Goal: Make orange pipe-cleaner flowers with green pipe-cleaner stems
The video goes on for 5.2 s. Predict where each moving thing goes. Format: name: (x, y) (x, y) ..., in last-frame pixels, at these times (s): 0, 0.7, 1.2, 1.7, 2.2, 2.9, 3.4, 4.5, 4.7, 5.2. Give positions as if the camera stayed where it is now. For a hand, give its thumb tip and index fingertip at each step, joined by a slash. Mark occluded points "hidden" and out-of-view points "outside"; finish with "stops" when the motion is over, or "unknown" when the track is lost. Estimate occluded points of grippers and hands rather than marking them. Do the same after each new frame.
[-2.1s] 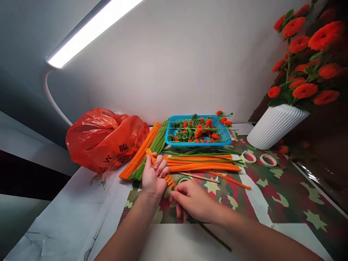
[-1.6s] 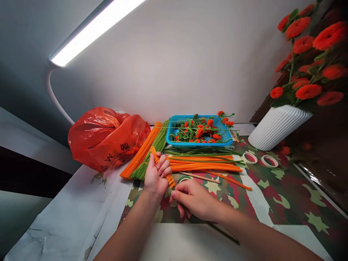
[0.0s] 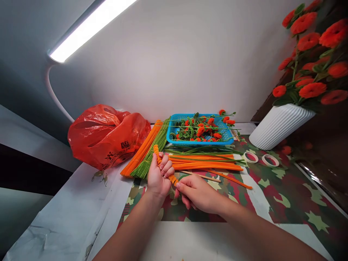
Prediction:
orange pipe-cleaner coil on green stem: (168, 172) (165, 171) (165, 171) (166, 172) (165, 172) (165, 172) (168, 174) (167, 174) (168, 173) (175, 165)
left hand: (156, 153)/(160, 157) (151, 151)/(156, 157) (152, 152)/(156, 157) (152, 153)/(157, 158) (152, 154)/(156, 158) (151, 153)/(155, 158) (156, 154)/(160, 160) (154, 154)/(158, 160) (152, 153)/(157, 158) (164, 153)/(169, 157)
right hand: (174, 185)/(176, 200) (178, 185)/(177, 198) (176, 184)/(176, 196) (176, 184)/(176, 197) (178, 187)/(177, 200) (181, 186)/(181, 198) (179, 185)/(180, 197) (178, 186)/(180, 197) (188, 181)/(184, 185) (205, 145)/(197, 145)

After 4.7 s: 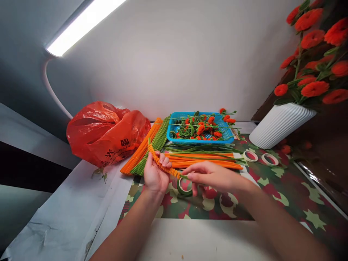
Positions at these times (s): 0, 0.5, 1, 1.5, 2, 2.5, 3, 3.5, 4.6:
orange pipe-cleaner coil on green stem: (168, 170) (175, 163) (184, 166) (188, 166) (192, 162) (191, 163) (191, 166) (190, 164) (191, 168)
left hand: (152, 151)/(157, 155) (164, 151)/(170, 155) (181, 162)/(176, 145) (184, 160)/(185, 152) (186, 162)/(188, 157) (183, 161)/(185, 155) (184, 161)/(186, 155) (183, 160)/(184, 155) (186, 162)/(188, 156)
right hand: (188, 179)/(184, 183) (206, 143)/(197, 143) (202, 147)/(198, 139) (197, 153)/(191, 147) (208, 145)/(197, 139) (210, 151)/(197, 150) (203, 153)/(195, 152) (206, 152)/(198, 153) (201, 155)/(196, 156)

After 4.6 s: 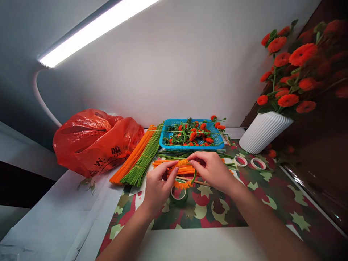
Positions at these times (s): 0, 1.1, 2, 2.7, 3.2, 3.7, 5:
orange pipe-cleaner coil on green stem: (183, 175) (180, 163) (181, 173) (184, 178) (180, 164) (180, 166) (184, 168)
left hand: (178, 169)/(179, 163) (172, 166)/(171, 156) (177, 168)/(180, 163) (180, 171)/(185, 166) (174, 164)/(172, 156) (171, 164)/(171, 160) (177, 169)/(177, 169)
right hand: (192, 161)/(187, 163) (188, 158)/(186, 154) (190, 161)/(184, 163) (190, 164)/(186, 170) (191, 158)/(189, 159) (193, 160)/(188, 160) (196, 160)/(191, 161)

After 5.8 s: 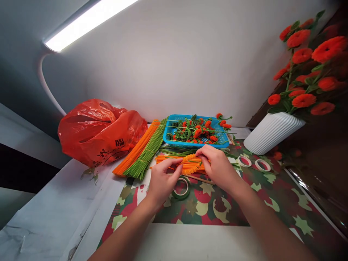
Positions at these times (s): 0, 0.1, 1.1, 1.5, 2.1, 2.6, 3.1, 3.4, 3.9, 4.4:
orange pipe-cleaner coil on green stem: (189, 164) (190, 165) (188, 162) (189, 164) (188, 163) (190, 166) (190, 161) (186, 161) (186, 159) (186, 157)
left hand: (183, 165)/(184, 162) (184, 166)/(186, 163) (180, 164)/(182, 160) (182, 167)/(185, 165) (182, 165)/(183, 161) (184, 169)/(186, 167) (184, 166)/(183, 158) (181, 161)/(179, 155) (179, 162)/(181, 156) (178, 159)/(177, 153)
right hand: (203, 155)/(195, 159) (202, 155)/(195, 159) (201, 155)/(197, 158) (201, 157)/(196, 161) (201, 155)/(197, 159) (200, 157)/(195, 162) (197, 155)/(195, 157) (193, 156)/(195, 155) (197, 153)/(193, 154) (194, 152)/(195, 153)

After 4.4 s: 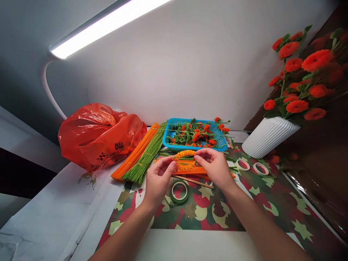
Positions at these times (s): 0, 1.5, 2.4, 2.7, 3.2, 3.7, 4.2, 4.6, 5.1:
orange pipe-cleaner coil on green stem: (185, 160) (181, 175) (184, 188) (184, 187) (187, 186) (188, 188) (189, 188) (188, 186) (188, 170)
left hand: (177, 163)/(176, 157) (168, 156)/(167, 158) (187, 170)/(194, 179) (188, 169)/(191, 178) (190, 173)/(191, 186) (192, 176)/(193, 190) (192, 178)/(194, 192) (191, 174)/(193, 188) (194, 176)/(191, 172)
right hand: (193, 155)/(194, 156) (196, 183)/(209, 191) (184, 164)/(190, 172) (182, 162)/(185, 170) (194, 152)/(193, 155) (200, 147)/(199, 151) (204, 143)/(204, 147) (206, 141)/(206, 145) (197, 150)/(194, 148)

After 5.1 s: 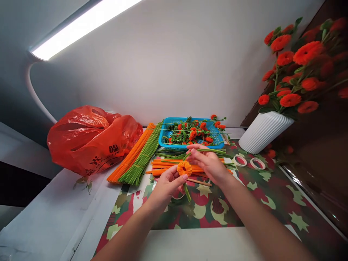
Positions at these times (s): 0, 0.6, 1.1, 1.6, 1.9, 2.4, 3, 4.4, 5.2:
orange pipe-cleaner coil on green stem: (184, 170) (193, 170) (190, 173) (185, 180) (184, 178) (184, 176) (193, 173) (180, 166) (181, 169)
left hand: (191, 175)/(188, 172) (196, 186)/(188, 193) (189, 174)/(192, 175) (189, 176)/(187, 188) (188, 175)/(188, 188) (187, 174)/(189, 183) (196, 188)/(195, 205) (180, 168)/(175, 166) (180, 167)/(178, 168)
right hand: (192, 149)/(190, 147) (189, 153)/(188, 155) (184, 158)/(182, 161) (180, 162)/(178, 170) (183, 157)/(180, 168) (183, 156)/(186, 164) (188, 151)/(189, 157) (179, 168)/(181, 164) (181, 168)/(181, 167)

